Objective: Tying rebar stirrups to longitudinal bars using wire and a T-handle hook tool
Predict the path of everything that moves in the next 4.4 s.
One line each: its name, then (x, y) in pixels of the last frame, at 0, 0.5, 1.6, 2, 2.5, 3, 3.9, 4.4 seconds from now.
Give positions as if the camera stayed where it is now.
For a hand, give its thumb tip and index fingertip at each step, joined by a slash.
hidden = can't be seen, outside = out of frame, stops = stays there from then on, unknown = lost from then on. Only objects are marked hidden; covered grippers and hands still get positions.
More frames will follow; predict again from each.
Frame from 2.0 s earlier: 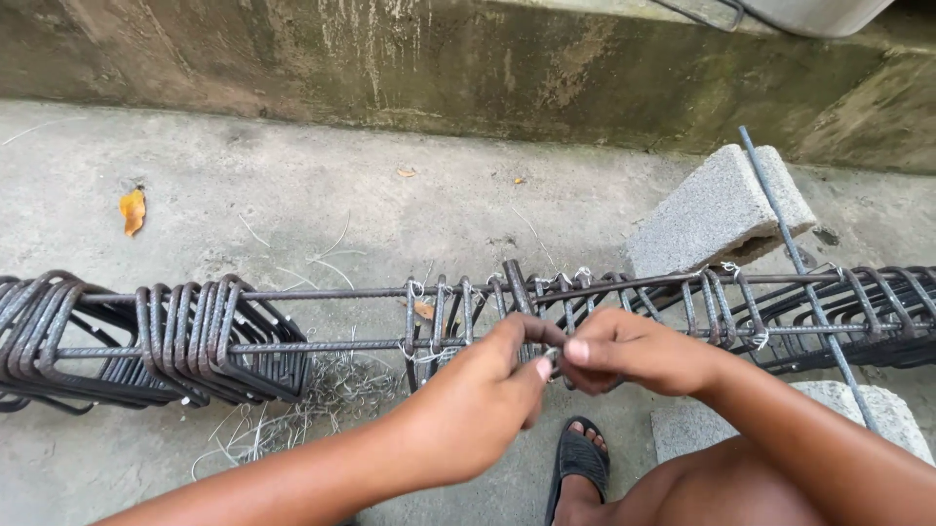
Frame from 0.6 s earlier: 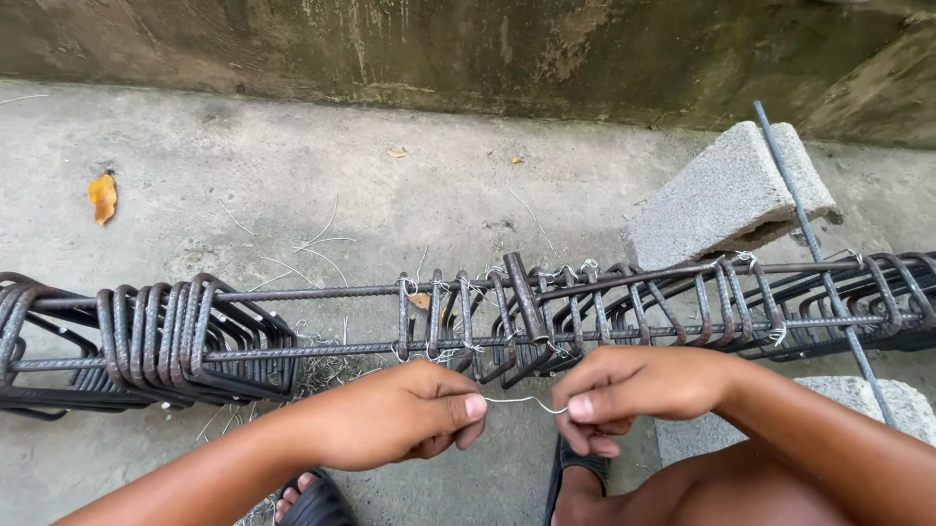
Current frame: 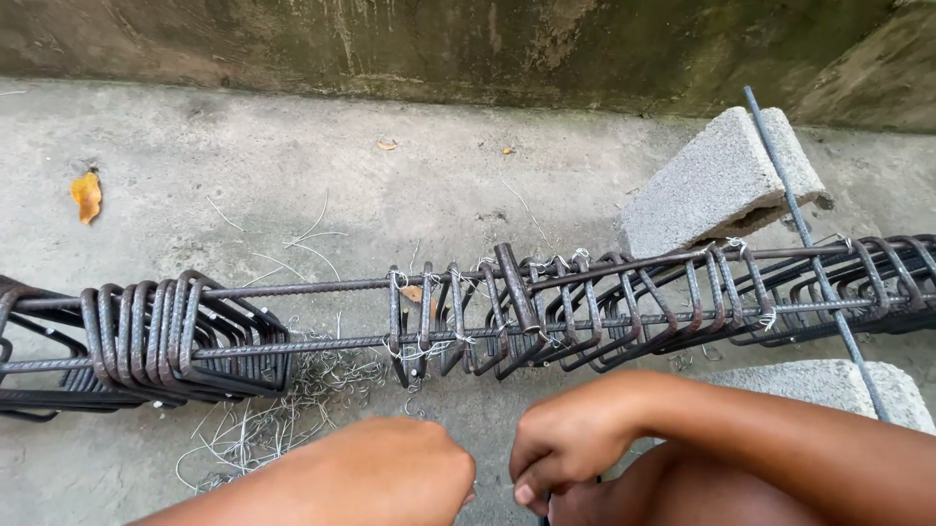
thin silver tie wire: (527, 414) (554, 449) (497, 413) (523, 377) (502, 377) (499, 309) (513, 313) (536, 344)
left hand: (421, 516)/(406, 511) (464, 479)/(457, 510) (431, 426)/(429, 420) (476, 376)/(452, 367) (455, 367)/(439, 355) (438, 315)/(419, 325) (475, 297)/(505, 347) (491, 338)/(525, 339)
right hand: (529, 499)/(554, 508) (637, 476)/(701, 460) (544, 420)/(578, 431) (554, 299)/(542, 340) (537, 380)/(539, 358) (556, 307)/(574, 305) (562, 308)/(558, 280) (588, 347)/(584, 328)

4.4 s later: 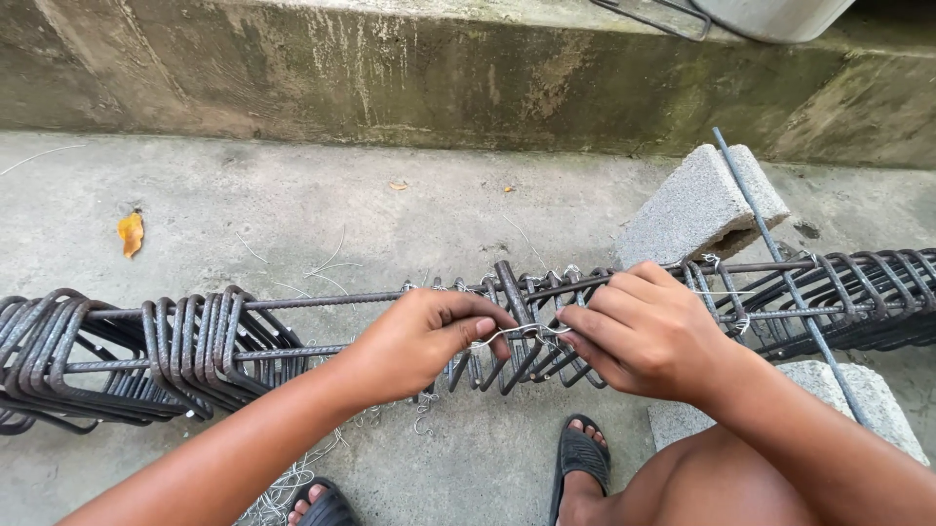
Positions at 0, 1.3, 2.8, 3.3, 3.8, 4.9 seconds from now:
thin silver tie wire: (524, 329) (600, 327) (540, 357) (549, 367) (587, 365) (556, 340)
left hand: (486, 325)/(515, 326) (547, 319)/(556, 349) (505, 384)/(534, 385) (493, 405)/(549, 391) (506, 388)/(552, 404) (488, 334)/(467, 411)
right hand: (565, 326)/(563, 314) (639, 325)/(632, 317) (571, 383)/(559, 353) (561, 404)/(548, 387) (574, 399)/(566, 401) (619, 323)/(617, 315)

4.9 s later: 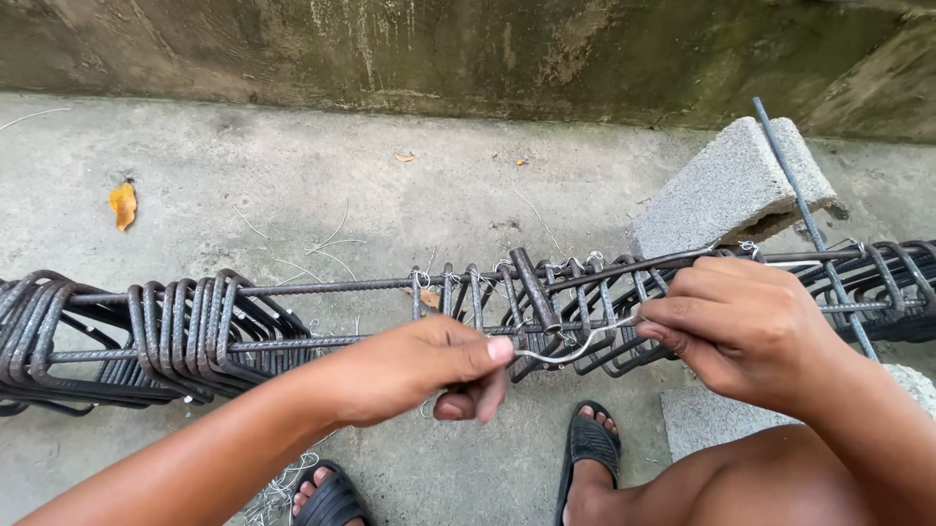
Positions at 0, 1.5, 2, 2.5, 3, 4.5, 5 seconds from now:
thin silver tie wire: (582, 348) (561, 295) (571, 368) (611, 420) (551, 351) hidden hidden
left hand: (507, 343)/(483, 424) (514, 292)/(506, 306) (528, 382)/(507, 376) (580, 430)/(541, 439) (509, 362)/(497, 393) (557, 207)/(559, 266) (577, 183)/(578, 223)
right hand: (651, 328)/(649, 320) (589, 326)/(616, 341) (616, 384)/(649, 396) (640, 427)/(658, 443) (585, 348)/(625, 366) (581, 232)/(535, 263) (597, 219)/(529, 213)

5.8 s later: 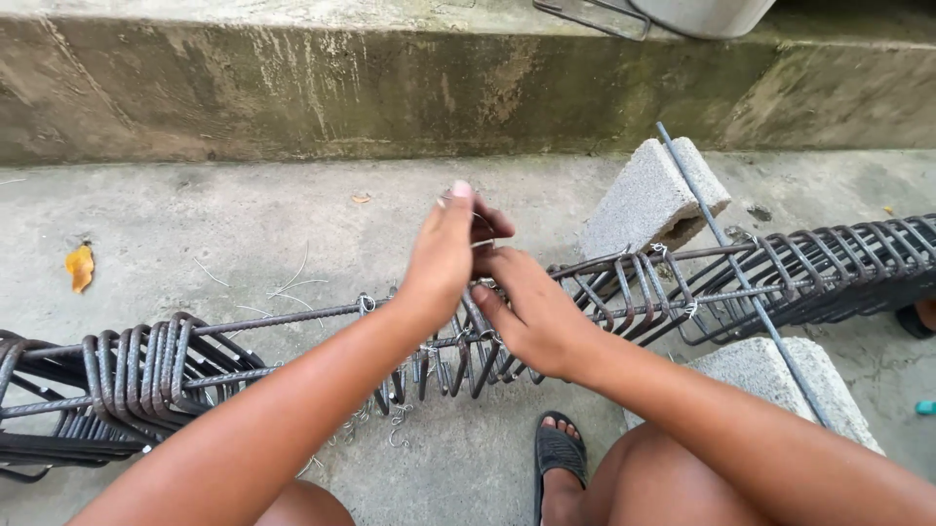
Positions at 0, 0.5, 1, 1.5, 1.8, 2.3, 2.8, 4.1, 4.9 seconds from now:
thin silver tie wire: (480, 222) (489, 295) (485, 295) (497, 295) (508, 297) hidden hidden (466, 322) (463, 327)
left hand: (450, 185)/(482, 214) (504, 321)/(491, 308) (460, 297)/(444, 299) (480, 306)/(465, 307) (500, 312)/(477, 305) (500, 332)/(468, 371) (494, 322)/(488, 333) (438, 317)/(435, 325) (425, 327)/(425, 332)
right hand: (476, 292)/(464, 271) (499, 306)/(487, 292) (505, 302)/(519, 292) (507, 305)/(517, 286) (510, 292)/(527, 286) (507, 301)/(513, 298) (501, 289)/(504, 296) (485, 337)/(472, 327) (484, 331)/(468, 329)

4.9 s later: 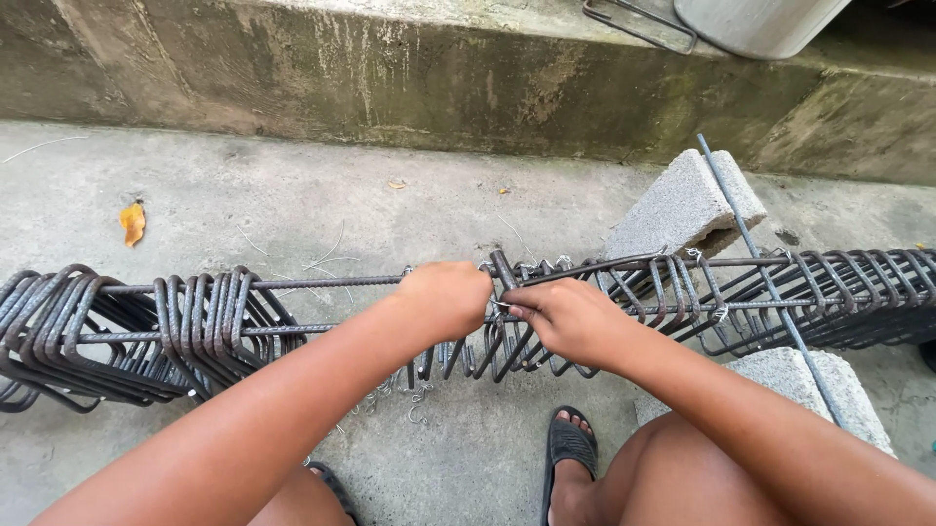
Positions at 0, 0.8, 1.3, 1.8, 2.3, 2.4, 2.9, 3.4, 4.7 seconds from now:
thin silver tie wire: (499, 304) (522, 288) (522, 281) (521, 273) (517, 253) (519, 248) (514, 247) (508, 251) (546, 281)
left hand: (462, 301)/(460, 306) (514, 290)/(496, 300) (530, 307)/(511, 330) (495, 277)/(468, 299) (491, 262)/(478, 290) (494, 262)/(484, 290) (493, 259)/(477, 287) (498, 249)/(493, 275) (536, 265)/(538, 263)
right hand: (520, 307)/(503, 305) (545, 296)/(542, 295) (544, 316)/(557, 322) (547, 268)/(562, 296) (542, 244)/(574, 271) (543, 237)/(572, 266) (540, 241)/(565, 258) (525, 283)/(534, 277) (577, 304)/(563, 292)

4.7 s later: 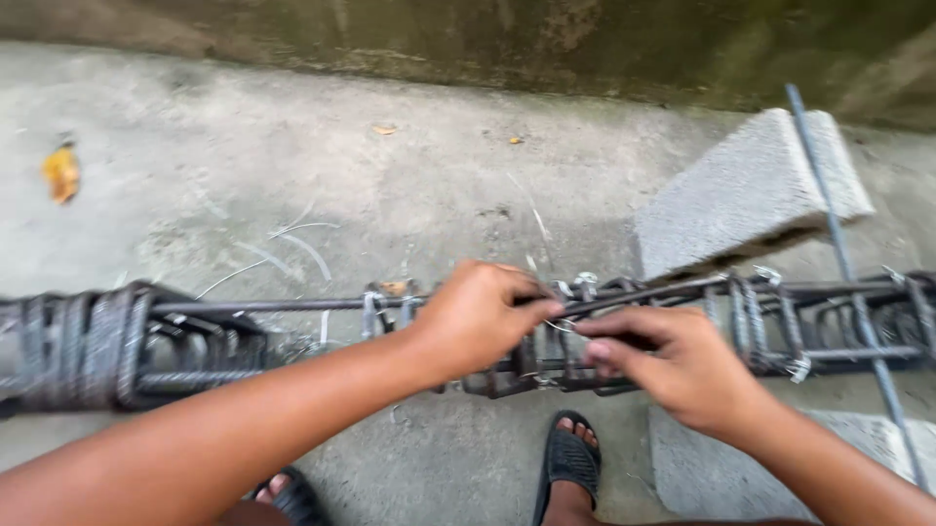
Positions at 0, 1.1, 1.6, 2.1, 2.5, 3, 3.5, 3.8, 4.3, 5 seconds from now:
thin silver tie wire: (563, 324) (545, 233) (606, 250) (607, 252) (575, 259) hidden hidden hidden hidden hidden
rectangular rebar stirrup: (205, 351) (209, 375) (332, 363) (330, 364) (330, 371) (296, 468) (296, 468) (296, 468) (296, 468) (310, 428)
left hand: (552, 311)/(555, 301) (211, 306)/(205, 305) (337, 309)/(305, 344) (350, 311)/(326, 346) (361, 310)/(323, 343) (400, 305)/(403, 296) (274, 310)/(269, 314) (262, 299)/(261, 301) (284, 291)/(275, 299) (373, 300)/(349, 304)
right hand: (602, 354)/(583, 333) (608, 304)/(595, 285) (673, 323)/(658, 308) (680, 323)/(661, 307) (641, 330)/(625, 315) (516, 400)/(500, 376) outside outside (282, 512)/(296, 504) outside

